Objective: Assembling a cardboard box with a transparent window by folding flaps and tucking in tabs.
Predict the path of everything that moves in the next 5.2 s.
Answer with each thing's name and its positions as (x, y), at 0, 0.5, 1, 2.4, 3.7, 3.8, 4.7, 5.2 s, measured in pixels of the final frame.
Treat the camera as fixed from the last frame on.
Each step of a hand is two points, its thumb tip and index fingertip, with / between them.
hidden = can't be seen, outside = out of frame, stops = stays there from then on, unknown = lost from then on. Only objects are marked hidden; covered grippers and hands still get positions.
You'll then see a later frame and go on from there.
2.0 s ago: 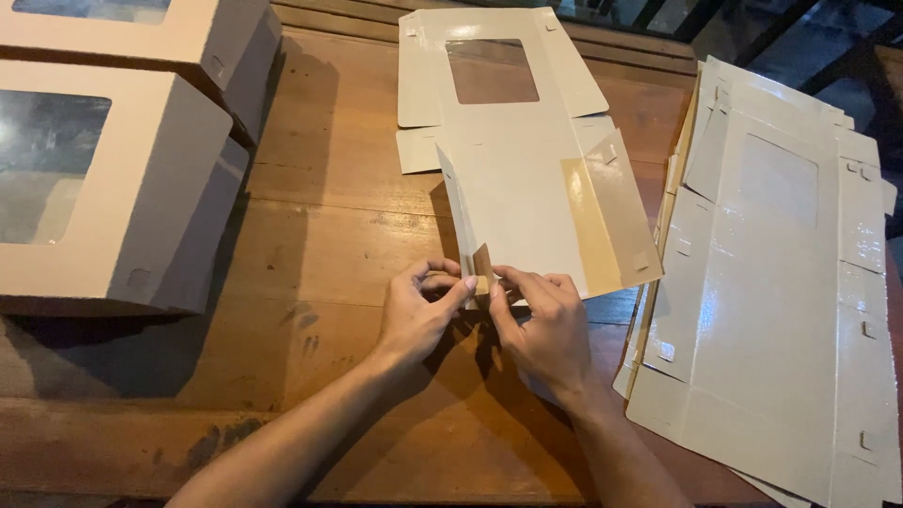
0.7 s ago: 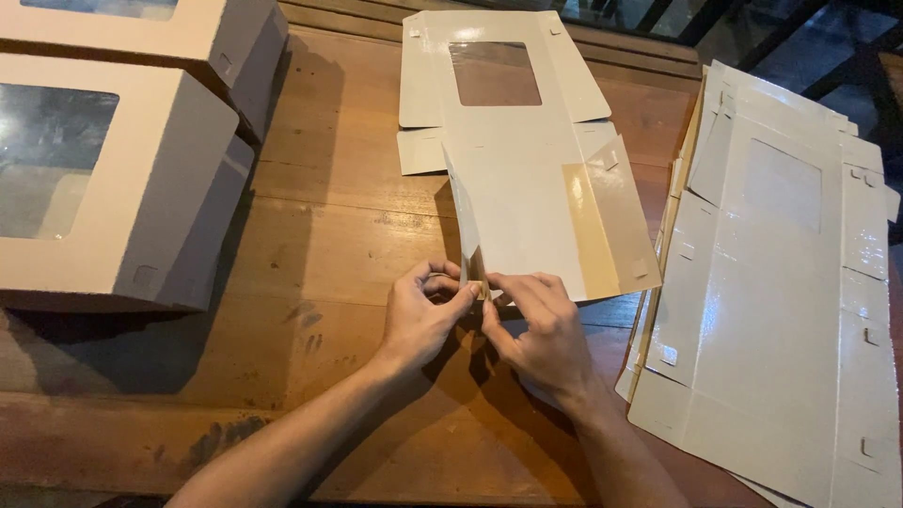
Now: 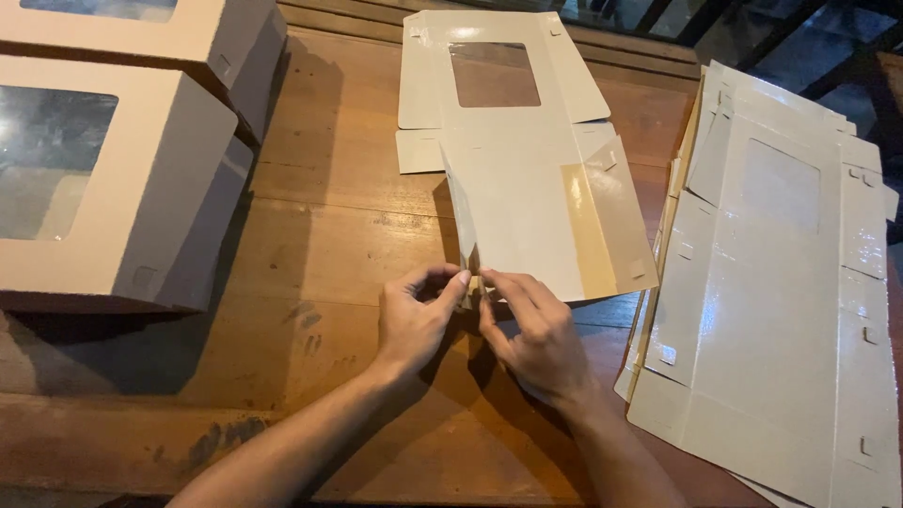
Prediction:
cardboard box with transparent window: (512, 161) (514, 158) (514, 160) (514, 164) (483, 215) (483, 229) (484, 234) (482, 236)
left hand: (471, 274)/(466, 273) (465, 271)/(460, 268) (485, 279)/(475, 270) (472, 289)/(451, 301) (401, 349)/(372, 346) (411, 343)/(360, 372) (407, 216)/(386, 206) (414, 251)/(393, 233)
right hand: (481, 299)/(479, 273) (480, 302)/(478, 265) (479, 304)/(480, 263) (637, 244)/(647, 224) (574, 291)/(590, 230) (578, 279)/(594, 237) (578, 250)/(607, 201) (573, 256)/(580, 206)

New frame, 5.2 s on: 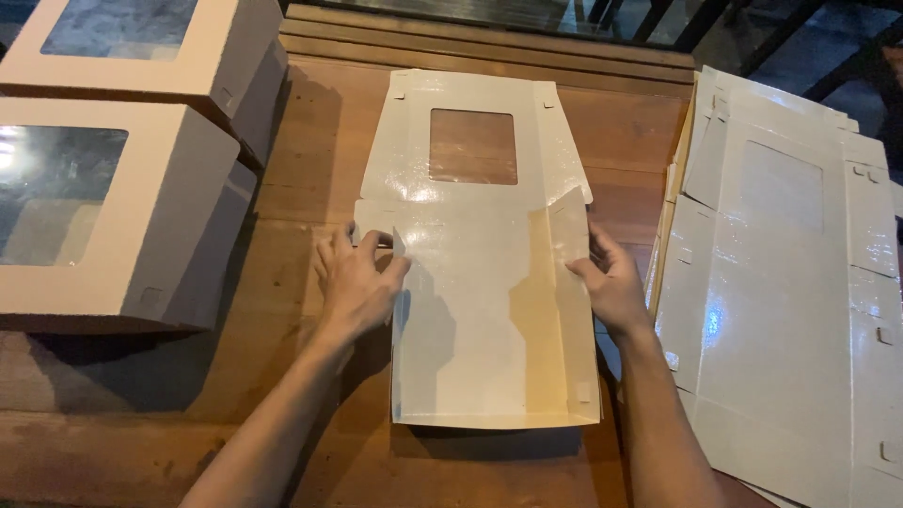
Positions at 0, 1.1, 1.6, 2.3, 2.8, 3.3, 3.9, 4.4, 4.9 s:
cardboard box with transparent window: (477, 247) (475, 266) (477, 262) (477, 269) (474, 239) (447, 245) (438, 236) stops
left hand: (410, 263)/(391, 247) (407, 283)/(416, 205) (438, 265)/(416, 233) (386, 322)/(389, 244) (394, 261)/(385, 262) (380, 251)/(358, 240) (534, 244)/(518, 258) (521, 258)/(516, 263) (527, 258)/(521, 267)
right hand: (568, 264)/(573, 214) (576, 301)/(570, 202) (553, 294)/(564, 215) (580, 323)/(576, 241) (552, 270)/(554, 252) (517, 266)/(531, 247) (514, 276)/(528, 245) (532, 277)/(544, 247) (533, 259)/(537, 237)

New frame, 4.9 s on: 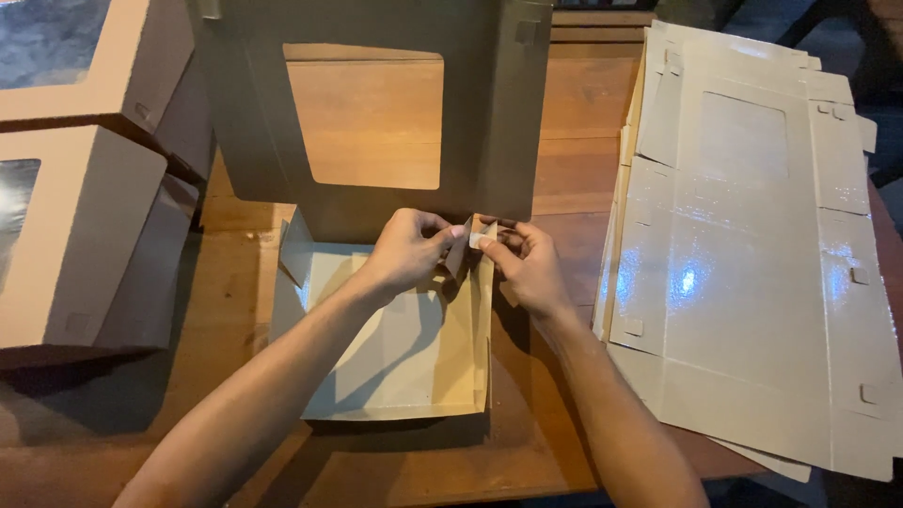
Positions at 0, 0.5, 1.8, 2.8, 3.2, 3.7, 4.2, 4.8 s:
cardboard box with transparent window: (374, 226) (379, 226) (380, 226) (391, 228) (393, 237) (382, 239) (386, 277) (408, 300)
left hand: (466, 239)/(464, 249) (469, 236)/(468, 249) (468, 247)/(469, 240) (473, 237)/(475, 250) (468, 241)/(469, 254) (460, 246)/(453, 247) (510, 265)/(529, 249) (496, 272)/(491, 265)
right hand: (475, 240)/(478, 217) (475, 245)/(481, 221) (480, 234)/(486, 226) (482, 239)/(484, 231) (466, 246)/(485, 234) (472, 236)/(482, 234) (437, 157)/(426, 181) (514, 222)/(513, 229)

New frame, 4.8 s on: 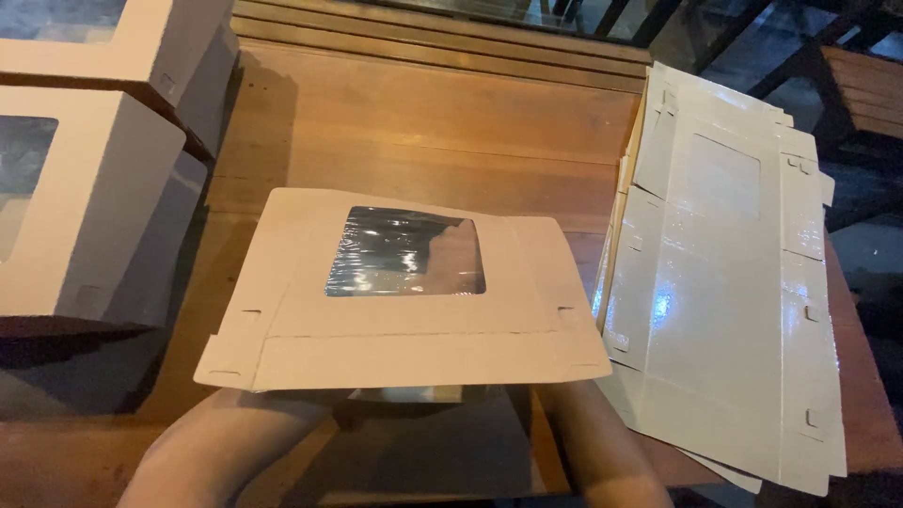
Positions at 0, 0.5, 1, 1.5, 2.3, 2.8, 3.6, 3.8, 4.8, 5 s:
cardboard box with transparent window: (409, 303) (408, 298) (433, 248) (434, 251) (449, 248) (470, 262) (453, 241) (456, 247) stops
left hand: (502, 285)/(495, 278) (481, 279)/(442, 273) (329, 202)/(314, 244) (357, 231)/(356, 205) (386, 258)/(366, 240) (409, 273)/(387, 255) (376, 247)/(374, 238) (393, 251)/(382, 240) (371, 253)/(384, 242) (369, 252)/(381, 242)
right hand: (518, 238)/(515, 244) (522, 244)/(526, 247) (526, 218)/(555, 230) (521, 229)/(551, 210) (510, 257)/(530, 220) (402, 281)/(417, 277) (382, 230)/(370, 230) (387, 242)/(373, 233) (399, 240)/(390, 238) (397, 240)/(390, 238)

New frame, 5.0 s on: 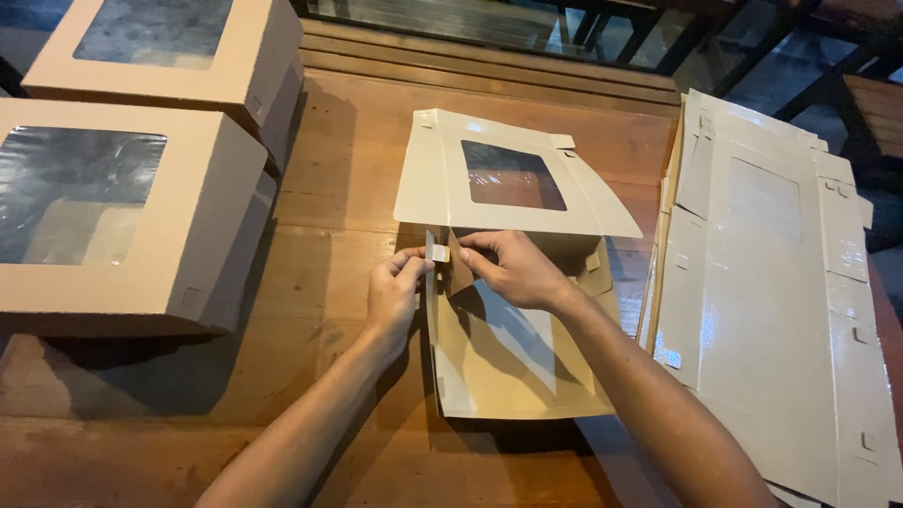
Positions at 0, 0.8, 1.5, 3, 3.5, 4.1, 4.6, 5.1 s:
left hand: (433, 261)/(442, 252) (433, 264)/(437, 255) (430, 258)/(432, 266) stops
right hand: (461, 249)/(451, 248) (458, 249)/(449, 238) (448, 269)/(446, 246) (437, 283)/(437, 256) (442, 287)/(440, 254) (444, 266)/(447, 250) (450, 273)/(446, 248) (438, 297)/(444, 253)

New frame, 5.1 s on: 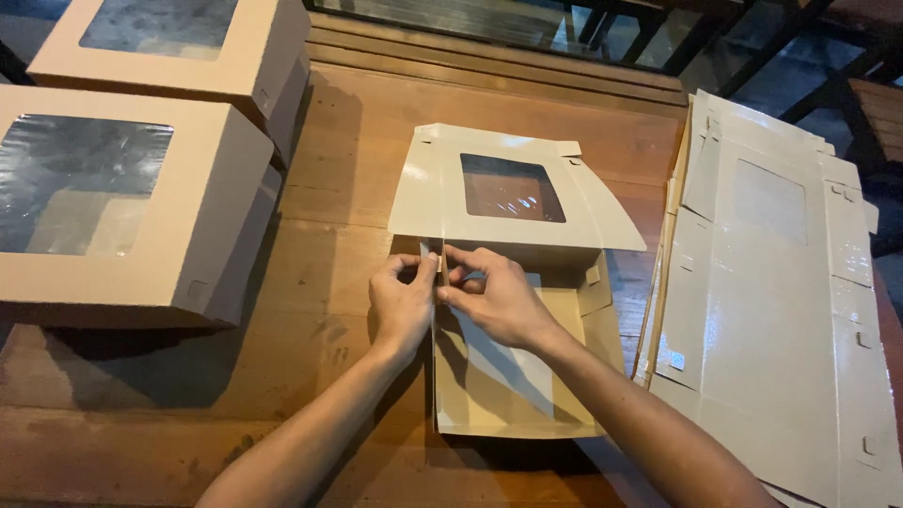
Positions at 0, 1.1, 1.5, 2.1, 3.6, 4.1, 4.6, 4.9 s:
cardboard box with transparent window: (518, 270) (515, 274) (520, 280) (504, 276) (497, 278) (499, 267) (490, 292) (499, 302)
left hand: (431, 258)/(433, 268) (442, 270)/(448, 285) (460, 272)/(439, 273) (433, 261)/(416, 252) (445, 249)/(428, 194) (396, 264)/(409, 231) (391, 226)/(406, 202) (405, 287)/(320, 205)
right hand: (442, 294)/(448, 250) (468, 315)/(441, 254) (492, 310)/(454, 257) (641, 239)/(633, 234) (577, 260)/(573, 252) (589, 254)/(615, 233) (622, 315)/(661, 252) (662, 326)/(702, 323)

